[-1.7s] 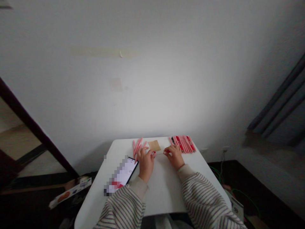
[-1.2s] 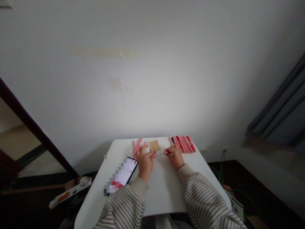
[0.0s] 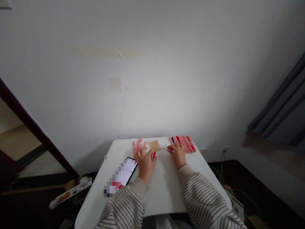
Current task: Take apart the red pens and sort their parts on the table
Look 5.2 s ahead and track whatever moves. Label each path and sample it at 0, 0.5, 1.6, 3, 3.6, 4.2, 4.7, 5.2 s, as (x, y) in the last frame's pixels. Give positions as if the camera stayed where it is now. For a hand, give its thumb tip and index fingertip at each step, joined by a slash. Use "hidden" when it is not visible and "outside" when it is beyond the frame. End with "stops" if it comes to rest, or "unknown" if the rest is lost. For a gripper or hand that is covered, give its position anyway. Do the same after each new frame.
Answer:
left hand: (156, 157)/(153, 153) (154, 155)/(153, 156) (150, 153)/(151, 151) (153, 154)/(153, 152) (154, 153)/(154, 152) (151, 156)/(149, 155) (149, 156)/(149, 155) (148, 154)/(150, 154)
right hand: (169, 148)/(168, 148) (169, 149)/(168, 148) (168, 150)/(166, 149) (165, 153)/(163, 151) (166, 152)/(164, 150) (167, 149)/(166, 148) stops

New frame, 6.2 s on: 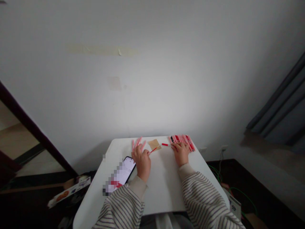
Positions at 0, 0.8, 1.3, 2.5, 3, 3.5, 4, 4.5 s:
red pen with clear barrel: (171, 146) (169, 148) (166, 149) stops
right hand: (173, 145)/(172, 144) (172, 147)/(170, 146) (167, 149)/(165, 148) stops

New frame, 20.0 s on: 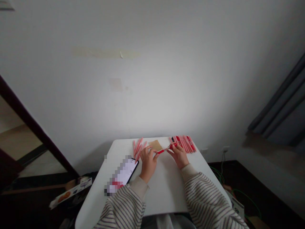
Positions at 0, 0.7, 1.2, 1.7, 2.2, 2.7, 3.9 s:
red pen with clear barrel: (166, 149) (175, 152) (176, 152) (176, 152) (175, 150) (175, 149) (171, 148)
left hand: (158, 153)/(156, 152) (162, 162)/(160, 155) (162, 162)/(160, 155) (162, 162)/(160, 156) (162, 163)/(160, 156) (161, 162)/(160, 154) (159, 158)/(159, 156)
right hand: (173, 145)/(172, 146) (184, 144)/(183, 149) (183, 144)/(182, 148) (184, 143)/(182, 148) (184, 141)/(181, 144) (181, 141)/(178, 140) (167, 149)/(168, 146)

